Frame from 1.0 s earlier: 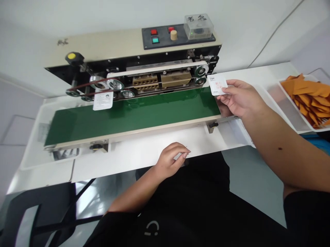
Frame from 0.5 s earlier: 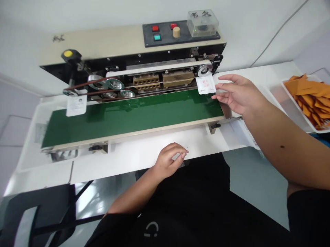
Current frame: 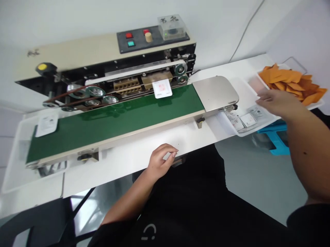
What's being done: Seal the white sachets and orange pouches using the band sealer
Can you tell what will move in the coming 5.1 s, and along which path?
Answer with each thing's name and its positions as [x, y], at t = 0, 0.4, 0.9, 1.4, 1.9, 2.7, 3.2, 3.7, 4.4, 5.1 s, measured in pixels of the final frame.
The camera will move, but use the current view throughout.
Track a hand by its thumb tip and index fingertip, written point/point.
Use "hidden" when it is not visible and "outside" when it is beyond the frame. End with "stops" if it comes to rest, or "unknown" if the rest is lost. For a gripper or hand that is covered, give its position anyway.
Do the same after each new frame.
white sachet: hidden hidden hidden [262, 97] [211, 142] [197, 135] [202, 123] [203, 116] [194, 80] [166, 89]
white sachet: hidden hidden hidden hidden [199, 132] [181, 140] [180, 140] [177, 141] [171, 138] [172, 137]
white sachet: hidden hidden hidden hidden hidden hidden [189, 139] [187, 138] [180, 135] [179, 141]
left hand: [175, 153]/[178, 153] [184, 158]/[186, 159] [187, 159]/[189, 160] [195, 154]/[196, 154] [202, 133]/[207, 132] [181, 137]/[185, 134] [182, 142]/[182, 136] [180, 142]/[178, 136] [172, 138]/[172, 135] [174, 138]/[173, 134]
right hand: [255, 103]/[257, 99] [239, 122]/[234, 113] [235, 118]/[236, 114] [256, 101]/[260, 94] [208, 143]/[204, 137] [196, 134]/[199, 129] [203, 126]/[210, 111] [207, 118]/[214, 113] [196, 85]/[198, 81] [190, 113]/[190, 106]

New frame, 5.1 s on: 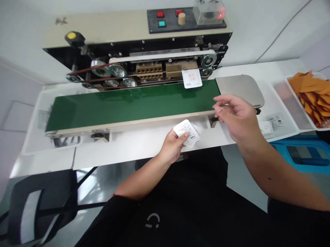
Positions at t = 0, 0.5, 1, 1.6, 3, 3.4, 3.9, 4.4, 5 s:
white sachet: [186, 131] [198, 132] [235, 97] [220, 70] [155, 84] stops
white sachet: [193, 136] [197, 142] [196, 143] [192, 138] [197, 134] [205, 119] [225, 68] [34, 114] [34, 114]
left hand: [189, 132]/[187, 128] [200, 143]/[196, 133] [199, 143]/[195, 137] [194, 137]/[190, 133] [195, 132]/[191, 129] [194, 130]/[192, 134] [185, 128]/[183, 131] [183, 127]/[181, 131] [188, 134]/[185, 137]
right hand: [214, 108]/[214, 100] [201, 128]/[203, 127] [244, 104]/[250, 104] [225, 79]/[231, 80] [204, 142]/[194, 146] [213, 124]/[207, 125] [225, 82]/[232, 88] [209, 92]/[217, 87] [274, 121]/[274, 115]

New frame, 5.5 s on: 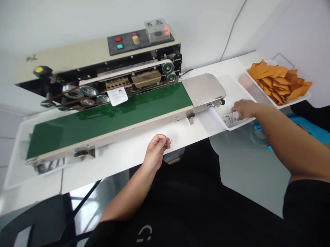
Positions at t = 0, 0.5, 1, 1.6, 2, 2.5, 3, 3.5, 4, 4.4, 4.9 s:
white sachet: hidden hidden [184, 137] [184, 124] [183, 91] [179, 79] [161, 84] stops
white sachet: hidden hidden [172, 139] [162, 145] [158, 143] [156, 141] [156, 141] [164, 137] [171, 133] [185, 94] [177, 77]
white sachet: hidden hidden [167, 137] [152, 141] [149, 141] [147, 139] [147, 139] [154, 136] [157, 137] [156, 137] [154, 136]
left hand: [166, 139]/[165, 142] [175, 137]/[173, 140] [178, 138]/[179, 133] [162, 141]/[164, 136] [157, 140]/[160, 136] [156, 139]/[158, 134] [155, 139]/[158, 134] [163, 136]/[165, 133] [166, 137]/[168, 131] [164, 136]/[166, 133] [161, 134]/[163, 132]

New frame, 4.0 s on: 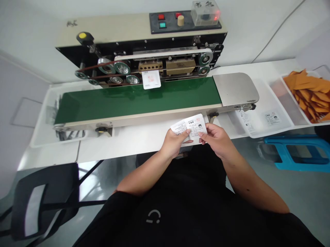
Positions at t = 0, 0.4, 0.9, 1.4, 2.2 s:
white sachet: [196, 127] [224, 88] [215, 68] [196, 72] [196, 72]
white sachet: [179, 128] [179, 127] [176, 126] [176, 127] [187, 133]
left hand: [192, 130]/[190, 125] [189, 128]/[188, 126] [185, 126]/[185, 124] [183, 126]/[180, 123] [192, 135]/[189, 135]
right hand: [197, 133]/[198, 133] [224, 93]/[226, 93] [217, 74]/[218, 73] [214, 83]/[218, 78] [201, 131]/[197, 130]

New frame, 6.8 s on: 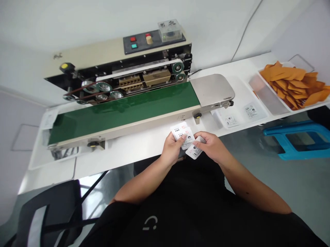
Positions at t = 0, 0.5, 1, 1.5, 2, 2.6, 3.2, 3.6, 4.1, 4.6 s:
white sachet: [195, 148] [195, 121] [190, 81] [179, 75] [161, 84] stops
white sachet: [186, 139] [164, 143] [159, 140] [156, 138] [160, 138] [171, 131] [189, 94] [192, 77] [173, 83] [173, 83]
white sachet: [180, 132] [156, 135] [150, 134] [147, 133] [152, 134] [157, 131] [156, 131] [155, 130] [154, 131] [164, 128]
left hand: [185, 135]/[183, 131] [159, 137]/[159, 132] [154, 135]/[154, 132] [151, 135]/[151, 131] [158, 136]/[158, 133] [163, 132]/[162, 127] [161, 130]/[160, 128] [159, 129]/[159, 128] [158, 130]/[158, 127] [168, 131]/[167, 127]
right hand: [192, 142]/[192, 140] [200, 116]/[206, 114] [201, 82]/[199, 83] [183, 82]/[185, 86] [171, 133]/[170, 127] [172, 136]/[175, 134] [194, 100]/[195, 98] [196, 83]/[196, 80] [188, 92]/[190, 88] [171, 135]/[172, 132]

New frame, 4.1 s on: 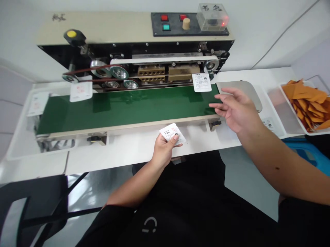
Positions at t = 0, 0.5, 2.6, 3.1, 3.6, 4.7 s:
white sachet: [172, 135] [189, 136] [167, 84] stops
white sachet: hidden hidden [245, 128] [245, 126] [245, 123] [215, 140]
left hand: [178, 135]/[173, 130] [192, 139]/[186, 133] [191, 144]/[188, 142] [193, 146]/[187, 145] [194, 145]/[189, 144] [200, 140]/[194, 134]
right hand: [219, 97]/[220, 92] [193, 144]/[192, 139] [246, 134]/[245, 126] unknown

